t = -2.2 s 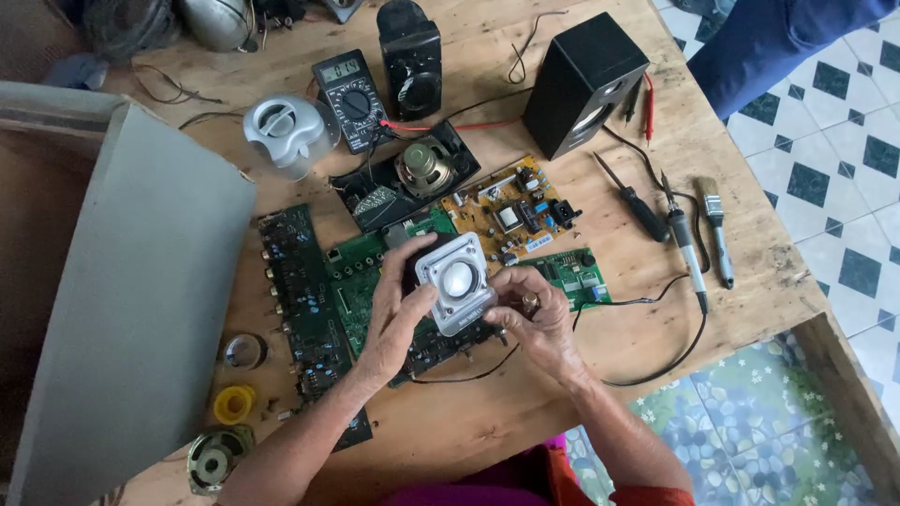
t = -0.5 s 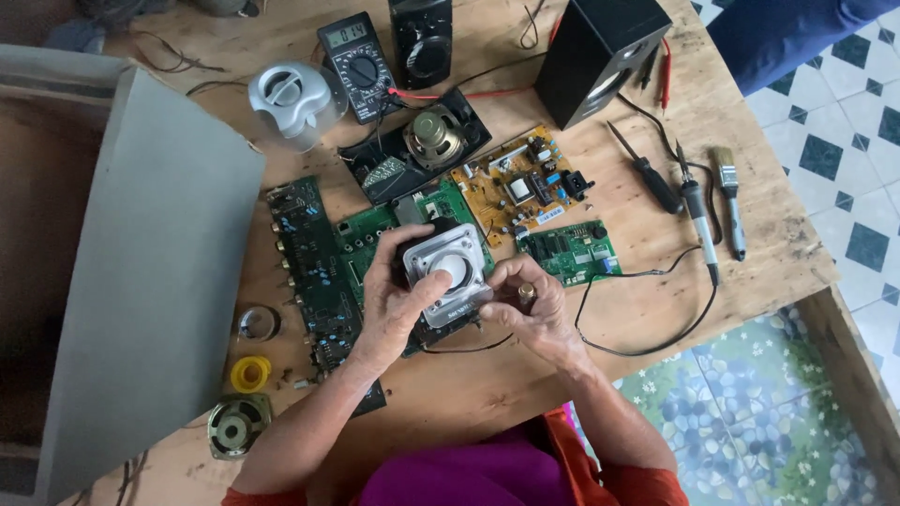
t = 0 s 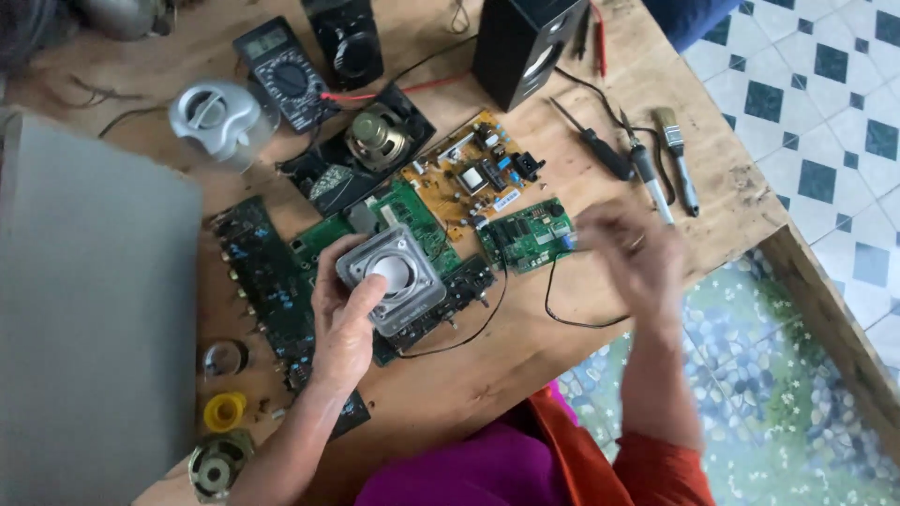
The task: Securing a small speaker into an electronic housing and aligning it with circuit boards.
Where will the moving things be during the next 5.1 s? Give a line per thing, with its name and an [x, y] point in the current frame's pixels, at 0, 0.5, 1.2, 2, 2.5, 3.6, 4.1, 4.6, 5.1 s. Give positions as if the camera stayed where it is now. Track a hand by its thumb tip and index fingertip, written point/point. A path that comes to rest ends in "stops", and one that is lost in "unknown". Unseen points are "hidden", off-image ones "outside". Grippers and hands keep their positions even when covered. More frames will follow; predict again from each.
small silver-faced speaker: [390, 278] [403, 280] [430, 298] [431, 311] [429, 312] [431, 312] [431, 313] [432, 315] [432, 322]
clear screwdriver with brass cap: [630, 245] [633, 217] [553, 181] [415, 256] [422, 267] [457, 230] [467, 237] [450, 275] [428, 289]
left hand: [393, 282]/[369, 237] [404, 280]/[355, 230] [436, 308]/[386, 245] [436, 306]/[396, 255] [423, 306]/[396, 260] [425, 317]/[415, 271] stops
right hand: [573, 232]/[571, 227] [553, 182]/[552, 182] [502, 203]/[499, 180] [398, 302]/[398, 294] [394, 288]/[397, 291] [428, 249]/[426, 262] [435, 255]/[433, 268] [421, 289]/[420, 295] [397, 290]/[405, 297]

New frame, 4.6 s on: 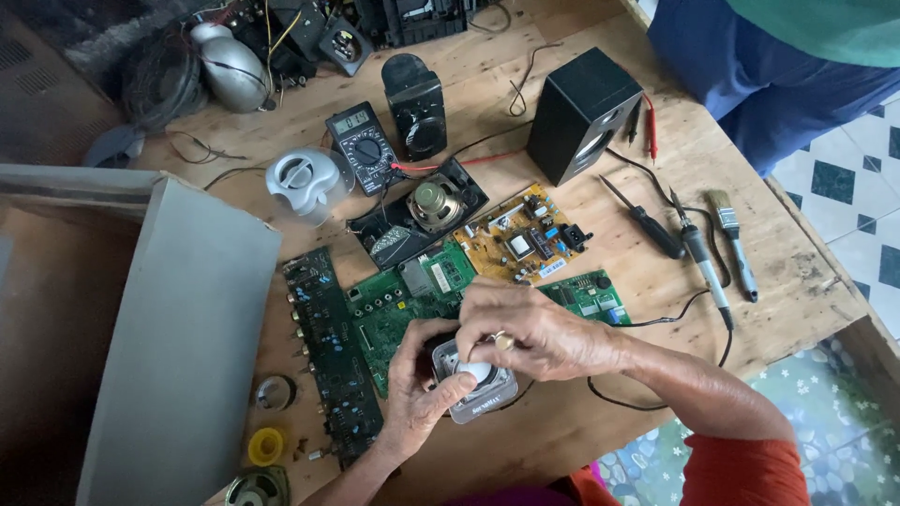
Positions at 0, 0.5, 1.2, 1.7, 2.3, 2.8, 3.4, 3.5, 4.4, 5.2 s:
clear screwdriver with brass cap: [496, 342] [474, 353] [472, 350] [466, 347] [466, 343] [466, 340] [459, 340] [459, 340] [455, 328] [457, 323]
left hand: [472, 378]/[459, 333] [467, 376]/[457, 331] [466, 376]/[456, 330] [463, 370]/[455, 330] [463, 366]/[456, 329] [463, 364]/[453, 329] [454, 363]/[452, 325] [448, 363]/[452, 323] [438, 350]/[451, 334] [437, 352]/[454, 326]
right hand: [468, 353]/[466, 358] [447, 350]/[453, 358] [444, 347]/[452, 352] [442, 340]/[445, 349] [447, 337]/[448, 345] [446, 336]/[445, 344] [435, 331]/[443, 340] [432, 337]/[442, 340] [442, 341]/[445, 344] [441, 337]/[445, 329]

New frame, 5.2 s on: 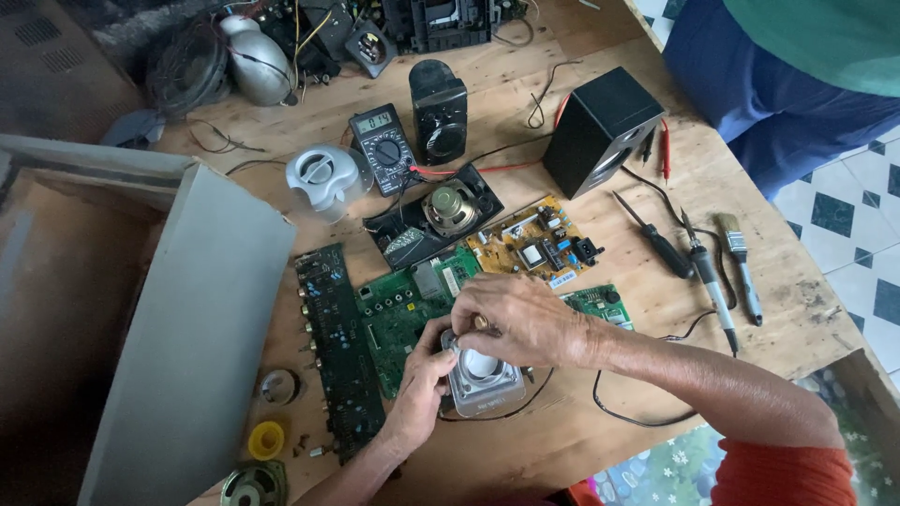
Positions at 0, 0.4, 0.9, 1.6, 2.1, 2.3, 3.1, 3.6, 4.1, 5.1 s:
clear screwdriver with brass cap: [477, 325] [469, 318] [469, 308] [469, 310] [518, 299] [546, 293] [524, 309] [521, 307] [515, 320] [488, 347]
left hand: [452, 353]/[468, 329] [454, 345]/[469, 331] [450, 339]/[469, 322] [454, 342]/[468, 330] [449, 337]/[460, 322] [451, 337]/[462, 323] [449, 335]/[461, 324] [453, 338]/[463, 324] [450, 338]/[460, 326] [445, 335]/[459, 325]
right hand: [460, 337]/[465, 330] [461, 333]/[467, 338] [457, 331]/[461, 332] [458, 333]/[461, 334] [517, 328]/[492, 301] [557, 302]/[532, 294] [532, 309]/[530, 301] [522, 309]/[522, 300] [501, 337]/[518, 297] [483, 357]/[460, 346]

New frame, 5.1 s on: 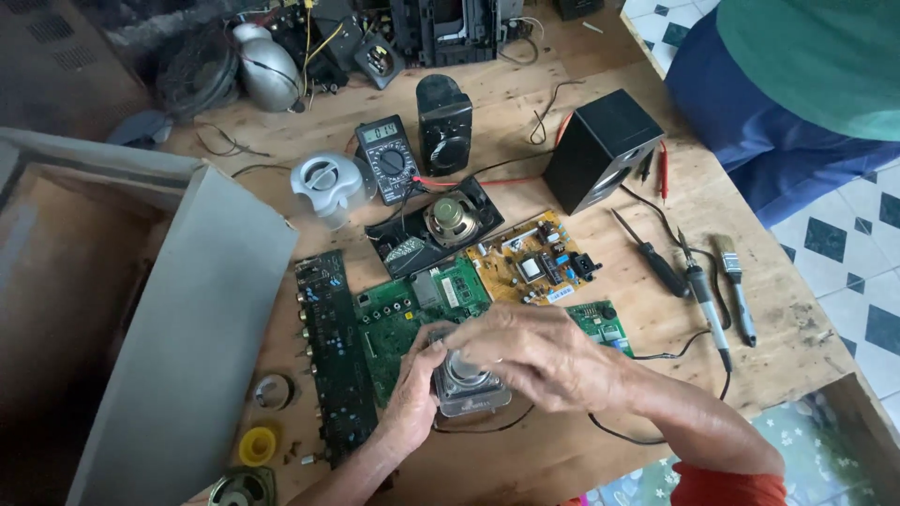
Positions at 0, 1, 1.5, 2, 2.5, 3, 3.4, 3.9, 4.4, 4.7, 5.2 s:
clear screwdriver with brass cap: [489, 356] [496, 342] [489, 356] [483, 355] [487, 352] [488, 347] [494, 337] [488, 349] [487, 358] [489, 345] [574, 301]
right hand: [483, 365]/[462, 353] [470, 344]/[482, 325] [454, 352]/[474, 339] [453, 366]/[457, 333] [463, 358]/[463, 338] [464, 359]/[461, 334] [471, 356]/[483, 319] [473, 347]/[464, 331] [457, 362]/[464, 348] [460, 355]/[467, 340] [571, 305]/[577, 293]

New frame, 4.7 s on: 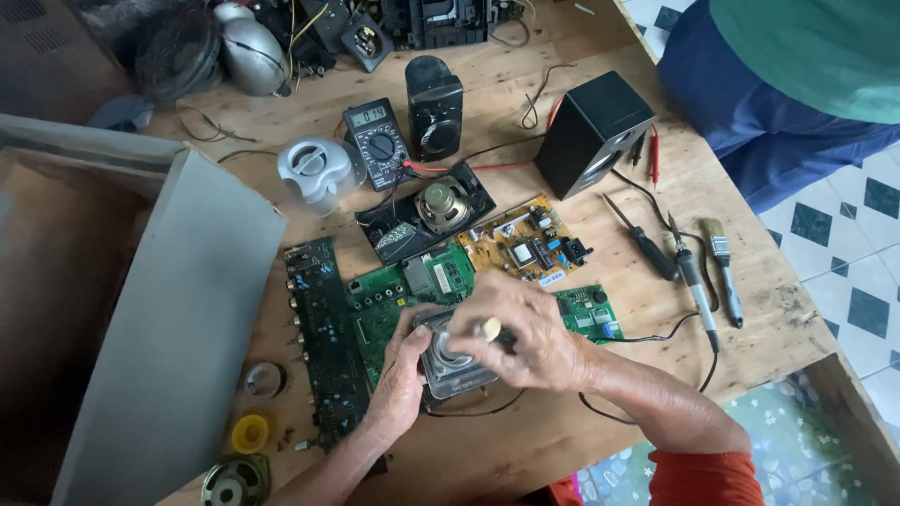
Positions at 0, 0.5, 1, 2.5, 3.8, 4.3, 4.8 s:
clear screwdriver with brass cap: [481, 330] [566, 285] [552, 282] [499, 287] [529, 297] [537, 313] [496, 330]
left hand: [427, 331]/[441, 317] [439, 335]/[442, 315] [445, 342]/[433, 317] [455, 342]/[450, 328] [457, 344]/[458, 322] [453, 342]/[449, 320] [448, 340]/[444, 320]
right hand: [452, 340]/[458, 325] [563, 289]/[569, 277] [551, 290]/[560, 270] [486, 310]/[485, 316] [537, 294]/[515, 293] [510, 336]/[499, 324] [472, 351]/[472, 316]

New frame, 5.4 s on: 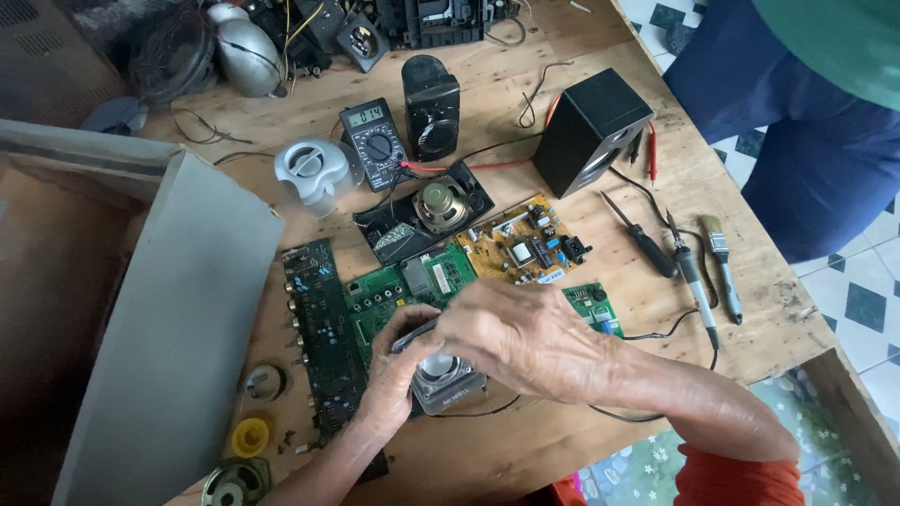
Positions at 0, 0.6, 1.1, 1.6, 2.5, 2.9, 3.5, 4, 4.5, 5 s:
small silver-faced speaker: [442, 367] [440, 366] [439, 363] [439, 364] [445, 361] [443, 359] [437, 349] [431, 340] [439, 334] [450, 356]
clear screwdriver with brass cap: [468, 339] [468, 337] [474, 331] [475, 335] [471, 328] [473, 325] [525, 321] [579, 289] [514, 307] [520, 315]
left hand: [441, 341]/[438, 319] [440, 337]/[436, 318] [439, 333]/[436, 316] [439, 335]/[435, 315] [451, 342]/[442, 311] [450, 336]/[439, 309] [441, 335]/[432, 304] [418, 320]/[422, 297] [420, 322]/[433, 300] [453, 352]/[450, 303]
right hand: [449, 342]/[435, 329] [469, 334]/[429, 334] [468, 329]/[437, 324] [443, 345]/[418, 334] [482, 312]/[436, 321] [482, 304]/[441, 323] [515, 340]/[516, 335] [570, 289]/[556, 289] [479, 334]/[474, 308] [490, 336]/[479, 321]

